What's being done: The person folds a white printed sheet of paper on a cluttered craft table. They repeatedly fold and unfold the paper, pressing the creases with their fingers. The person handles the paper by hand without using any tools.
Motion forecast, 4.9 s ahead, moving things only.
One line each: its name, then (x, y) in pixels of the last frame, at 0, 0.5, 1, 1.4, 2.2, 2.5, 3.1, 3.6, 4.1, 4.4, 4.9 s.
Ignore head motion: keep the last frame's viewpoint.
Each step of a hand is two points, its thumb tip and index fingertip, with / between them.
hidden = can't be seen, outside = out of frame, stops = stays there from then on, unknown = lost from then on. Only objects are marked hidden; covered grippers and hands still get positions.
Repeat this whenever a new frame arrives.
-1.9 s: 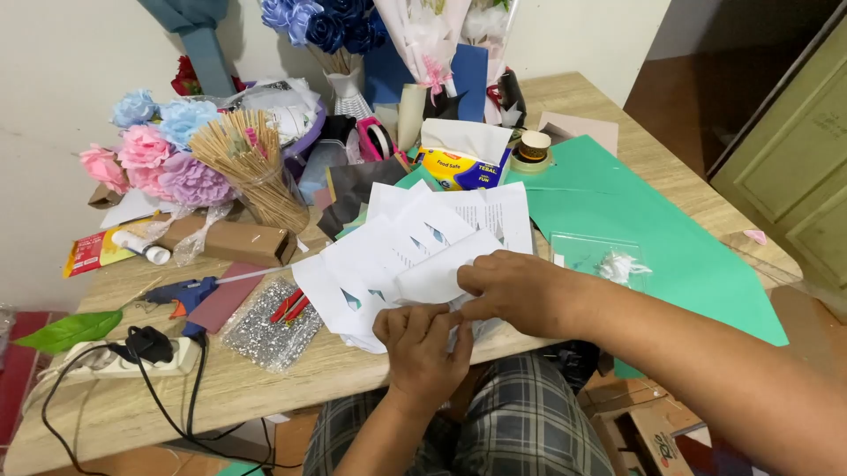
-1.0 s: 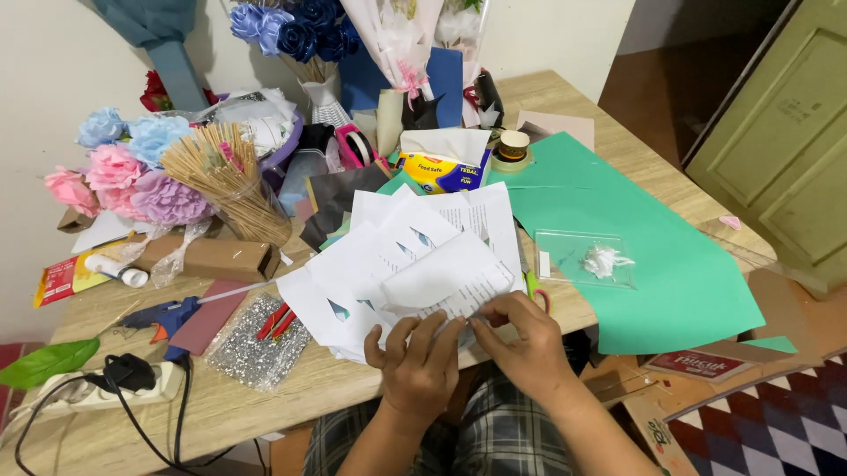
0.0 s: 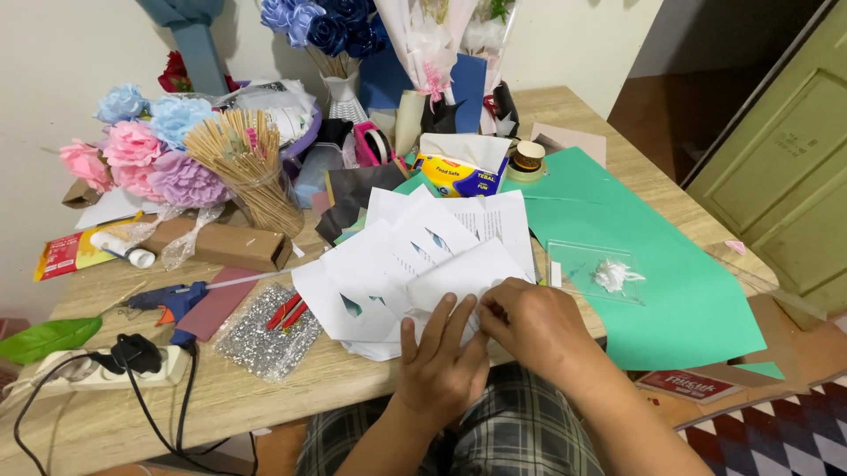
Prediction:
folded white printed paper bundle: (463, 284) (458, 286) (454, 289) (455, 288) (456, 289) (460, 289) (473, 290) (479, 292) (473, 289) stops
left hand: (480, 340)/(487, 333) (482, 338)/(482, 328) (480, 337)/(480, 337) (480, 337)/(481, 340) (481, 336)/(484, 335) (484, 335)/(485, 334) (485, 338)/(486, 335) (484, 339)/(489, 340) (482, 332)/(485, 332) (485, 331)/(484, 331) (491, 332)/(510, 313)
right hand: (482, 310)/(494, 316) (479, 302)/(498, 319) (483, 305)/(480, 311) (465, 302)/(485, 297) (484, 299)/(484, 304) (504, 297)/(505, 305) (534, 353)/(530, 362) (526, 378)/(520, 382) (559, 370)/(555, 369) (568, 348)/(539, 353) (507, 348)/(507, 351)

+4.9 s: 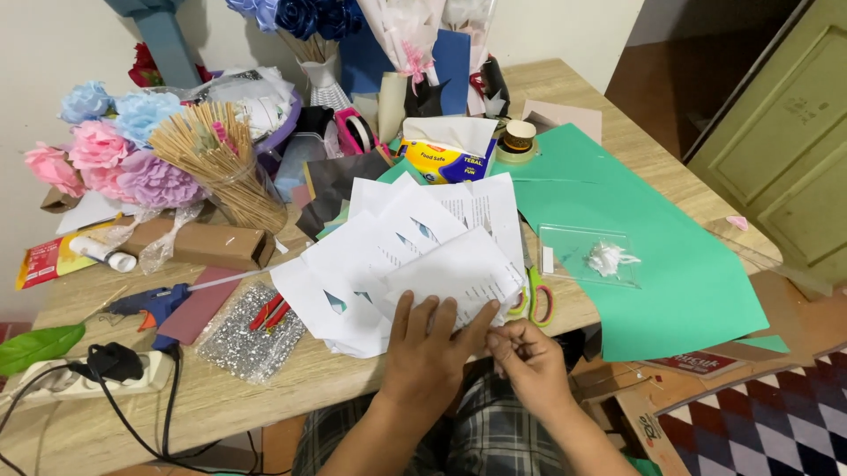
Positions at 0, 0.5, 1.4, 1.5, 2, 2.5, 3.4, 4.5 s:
folded white printed paper bundle: (454, 278) (456, 281) (454, 280) (455, 281) (448, 282) (451, 284) (440, 268) (458, 313)
left hand: (473, 325)/(491, 306) (472, 327)/(487, 308) (449, 324)/(483, 308) (449, 325)/(485, 312) (447, 329)/(446, 291) (390, 298)/(402, 291) (385, 333)/(381, 310) (403, 338)/(411, 309)
right hand: (494, 339)/(495, 342) (491, 349)/(489, 354) (545, 340)/(530, 332) (565, 325)/(550, 314) (518, 302)/(508, 277) (504, 311)/(518, 244) (475, 310)/(495, 218) (499, 358)/(501, 291)

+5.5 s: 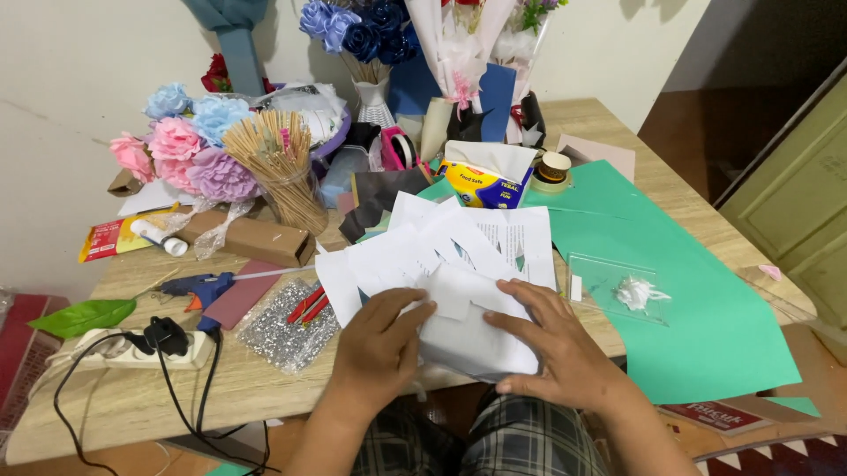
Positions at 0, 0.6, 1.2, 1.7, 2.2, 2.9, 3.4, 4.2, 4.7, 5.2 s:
folded white printed paper bundle: (479, 324) (453, 315) (446, 317) (445, 317) (453, 316) (458, 320) (453, 321) (443, 319) (464, 300) (468, 300)
left hand: (409, 323)/(428, 306) (435, 318)/(434, 304) (431, 322)/(428, 308) (429, 323)/(428, 307) (428, 297)/(416, 266) (427, 296)/(419, 285) (433, 318)/(418, 306) (434, 339)/(419, 308) (403, 323)/(393, 299) (395, 340)/(390, 300)
right hand: (499, 388)/(485, 318) (448, 290)/(444, 264) (437, 280)/(442, 280) (438, 279)/(445, 280) (449, 275)/(442, 271) (444, 279)/(437, 275) (443, 267)/(405, 246) (445, 327)/(435, 267) (518, 340)/(461, 252) (541, 275)/(462, 273)

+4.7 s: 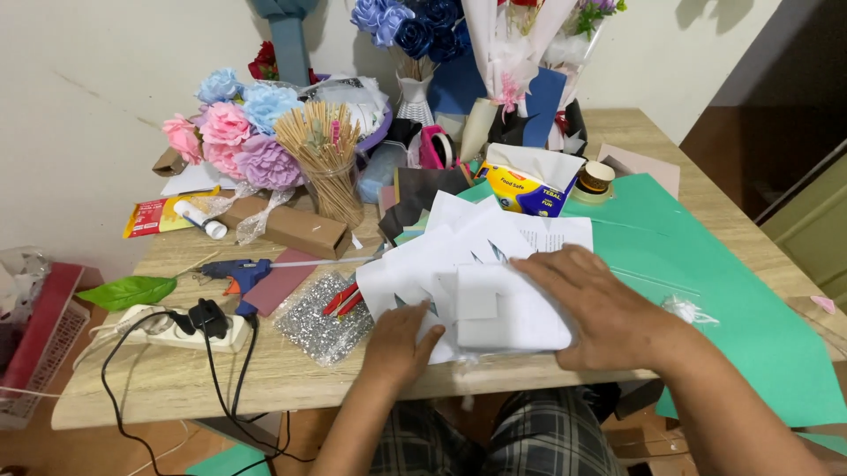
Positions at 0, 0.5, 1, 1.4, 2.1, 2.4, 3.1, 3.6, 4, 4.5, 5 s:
left hand: (439, 326)/(428, 300) (429, 342)/(427, 301) (524, 379)/(490, 296) (512, 356)/(491, 306) (514, 354)/(491, 310) (513, 350)/(492, 310) (521, 359)/(491, 306) (539, 368)/(539, 349) (540, 372)/(541, 351) (542, 370)/(539, 354) (538, 361)/(543, 346)
right hand: (564, 356)/(512, 261) (585, 290)/(504, 280) (520, 325)/(500, 267) (493, 353)/(488, 286) (497, 354)/(500, 302) (499, 355)/(503, 299) (511, 337)/(501, 289) (514, 308)/(516, 316) (517, 306)/(535, 314) (512, 313)/(534, 322) (508, 332)/(519, 341)

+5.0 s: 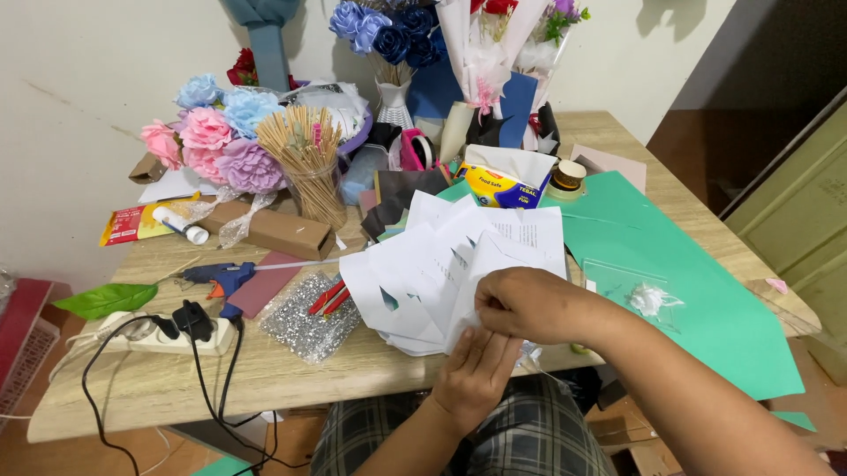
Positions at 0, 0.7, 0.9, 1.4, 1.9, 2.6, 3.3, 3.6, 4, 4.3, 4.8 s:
folded white printed paper bundle: (487, 294) (492, 292) (502, 287) (504, 290) (507, 288) (503, 294) (498, 295) stops
small white paper scrap: hidden (500, 300) (611, 244) (647, 304) hidden hidden hidden hidden hidden hidden hidden
left hand: (518, 345)/(522, 331) (512, 343)/(517, 334) (512, 349)/(522, 339) (514, 353)/(521, 341) (515, 342)/(502, 319) (479, 301)/(475, 292) (449, 288)/(456, 259) (469, 288)/(489, 273) (468, 288)/(479, 288) (473, 290)/(481, 294) (463, 292)/(469, 262)
right hand: (489, 318)/(499, 327) (505, 296)/(508, 311) (627, 241)/(633, 258) (649, 306)/(666, 306) (658, 286)/(668, 281) (502, 316)/(513, 301) (504, 317)/(512, 301) (511, 266)/(521, 237) (515, 246)/(519, 248) (516, 246)/(524, 250) (502, 242)/(501, 217)

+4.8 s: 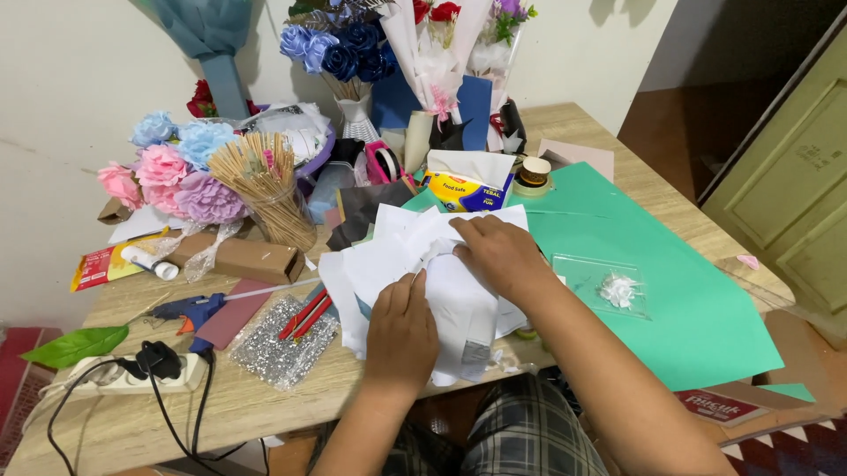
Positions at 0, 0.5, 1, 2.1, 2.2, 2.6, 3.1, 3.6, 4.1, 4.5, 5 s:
folded white printed paper bundle: (458, 307) (458, 302) (460, 293) (439, 294) (438, 292) (399, 237) (419, 286) (401, 287) stops
left hand: (420, 303)/(422, 273) (419, 306)/(412, 275) (502, 341)/(474, 298) (466, 348)/(427, 309) (456, 347)/(422, 306) (407, 300)/(344, 263) (385, 327)/(387, 286) (426, 316)/(426, 290) (431, 317)/(427, 298) stops
right hand: (460, 248)/(457, 223) (462, 239)/(463, 243) (480, 256)/(496, 262) (490, 288)/(485, 286) (487, 292)/(480, 285) (481, 301)/(472, 293) (494, 281)/(491, 267) (464, 293)/(448, 273) (451, 320)/(453, 303) (448, 315)/(457, 303) (451, 320)/(458, 295)

